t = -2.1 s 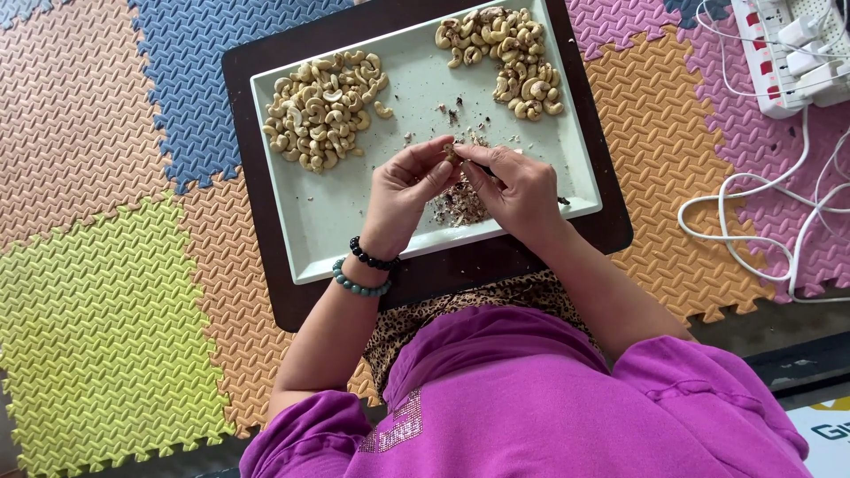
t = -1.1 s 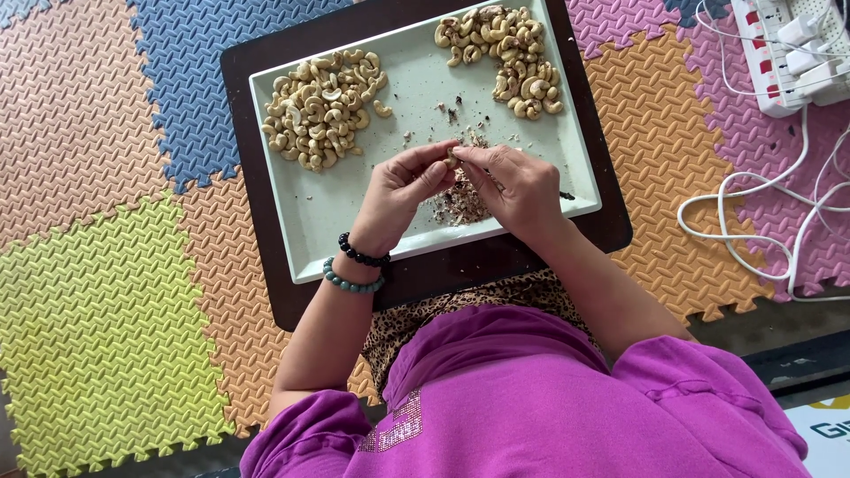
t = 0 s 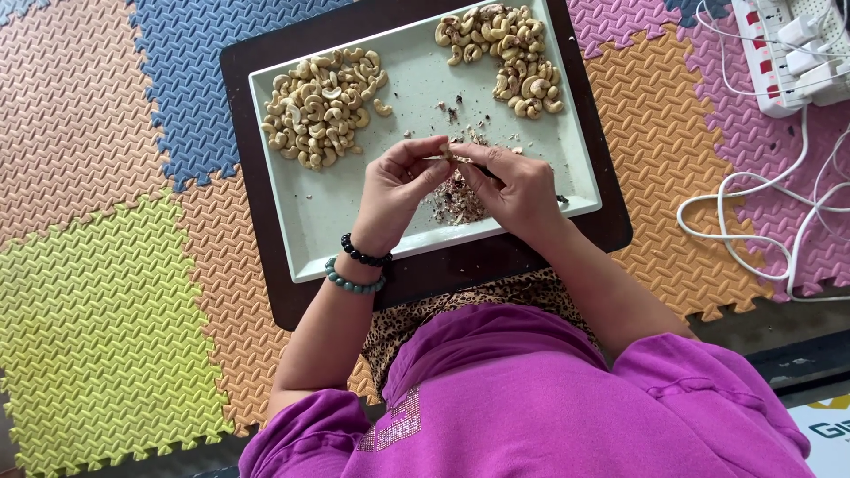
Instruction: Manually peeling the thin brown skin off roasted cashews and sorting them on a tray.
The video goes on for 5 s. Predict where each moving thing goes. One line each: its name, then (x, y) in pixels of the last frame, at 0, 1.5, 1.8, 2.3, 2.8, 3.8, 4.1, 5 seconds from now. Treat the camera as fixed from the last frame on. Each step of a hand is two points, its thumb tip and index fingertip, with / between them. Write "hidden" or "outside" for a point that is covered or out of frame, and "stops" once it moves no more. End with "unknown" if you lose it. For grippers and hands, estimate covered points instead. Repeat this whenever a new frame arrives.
left hand: (446, 165)/(441, 139) (442, 167)/(445, 147) (432, 156)/(441, 141) (439, 157)/(448, 145) (447, 163)/(449, 152) (446, 165)/(450, 146) (445, 163)/(448, 149) (424, 55)/(430, 54)

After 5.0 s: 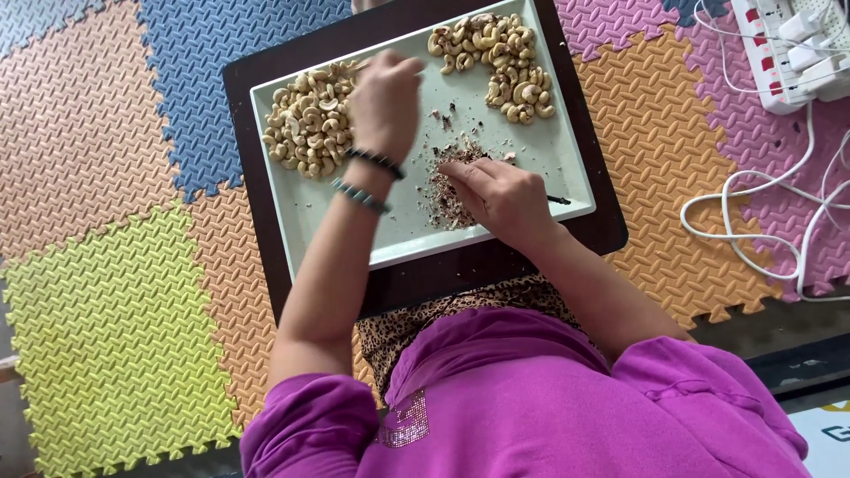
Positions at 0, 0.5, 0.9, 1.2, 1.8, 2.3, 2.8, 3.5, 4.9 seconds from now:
small black-handled knife: (507, 185) (524, 176) (509, 184) (503, 185) (504, 187) (510, 185) (505, 188) stops
roasted cashew: hidden (444, 79) (450, 159) (443, 161) stops
left hand: (418, 69)/(424, 68) (450, 88)/(454, 64) (445, 175)/(446, 142) (444, 178)/(442, 143) (446, 182)/(445, 149) (440, 179)/(444, 156) (435, 173)/(441, 149) (436, 175)/(442, 154) (433, 170)/(437, 159)
right hand: (454, 178)/(446, 164) (486, 156)/(479, 130) (462, 171)/(453, 155) stops

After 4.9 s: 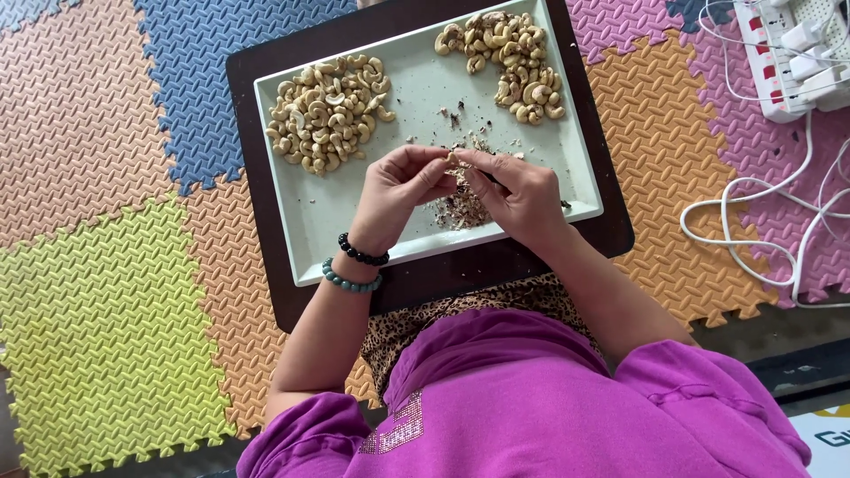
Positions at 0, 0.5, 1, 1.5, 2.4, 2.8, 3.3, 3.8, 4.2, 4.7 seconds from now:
left hand: (440, 164)/(443, 153) (454, 180)/(443, 148) (454, 182)/(443, 153) (459, 184)/(451, 156) (459, 190)/(450, 158) (462, 191)/(451, 160) (453, 182)/(446, 157) stops

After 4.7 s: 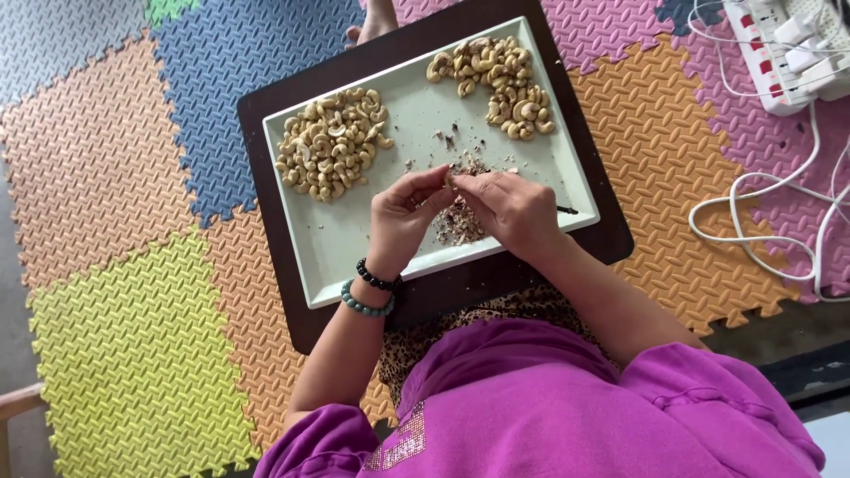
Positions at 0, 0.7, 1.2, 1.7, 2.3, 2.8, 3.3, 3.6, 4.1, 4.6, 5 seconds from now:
small black-handled knife: (513, 195) (512, 192) (512, 192) (512, 191) (511, 193) (511, 194) (513, 190) (507, 197) (507, 193) (509, 191) (518, 176)
roasted cashew: (450, 178) (447, 176) (452, 178) (452, 176) (448, 172) (450, 174) (437, 165) hidden hidden hidden hidden
roasted cashew: hidden hidden hidden hidden hidden hidden hidden hidden hidden (481, 108) (468, 156)
left hand: (450, 195)/(443, 169) (435, 184)/(439, 163) (443, 187)/(446, 167) (442, 186)/(446, 169) (438, 183)/(441, 165) (441, 185)/(443, 166) (422, 171)/(434, 156) (387, 154)/(391, 136) (483, 116)/(495, 108) (489, 117)/(489, 100) (461, 161)/(464, 148)
right hand: (465, 193)/(456, 179) (461, 187)/(453, 171) (466, 182)/(454, 171) (465, 182)/(456, 169) (465, 186)/(456, 173) (465, 184)/(455, 174) (470, 178)/(465, 168) (459, 191)/(447, 181) (462, 197)/(457, 179) (467, 193)/(460, 175) (480, 161)/(493, 122)

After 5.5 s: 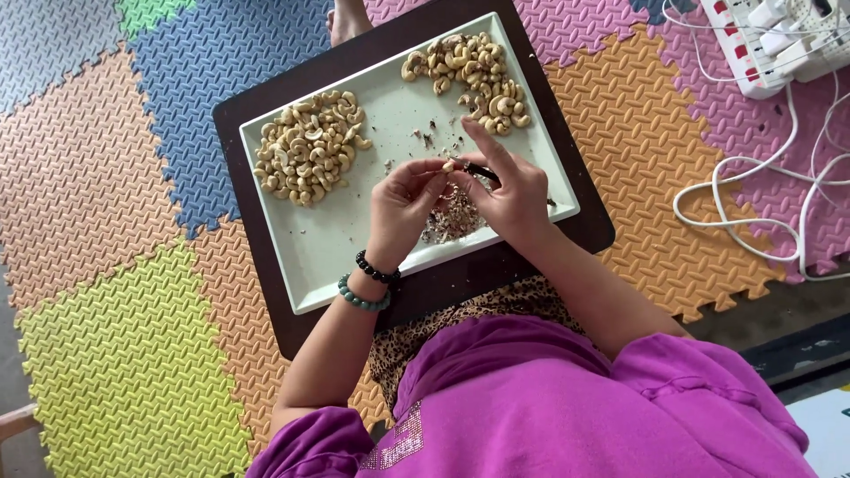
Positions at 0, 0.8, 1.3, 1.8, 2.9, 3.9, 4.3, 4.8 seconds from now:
roasted cashew: (449, 166) (447, 176) (431, 170) (431, 170) (434, 171) stops
left hand: (441, 178)/(442, 163) (433, 175)/(444, 169) (418, 169)/(424, 157) (438, 186)/(426, 153) (437, 185)/(430, 161) (440, 189)/(429, 158) (441, 191)/(431, 161) (443, 194)/(433, 165)
right hand: (450, 174)/(465, 120) (451, 180)/(460, 121) (450, 178)/(440, 167) stops

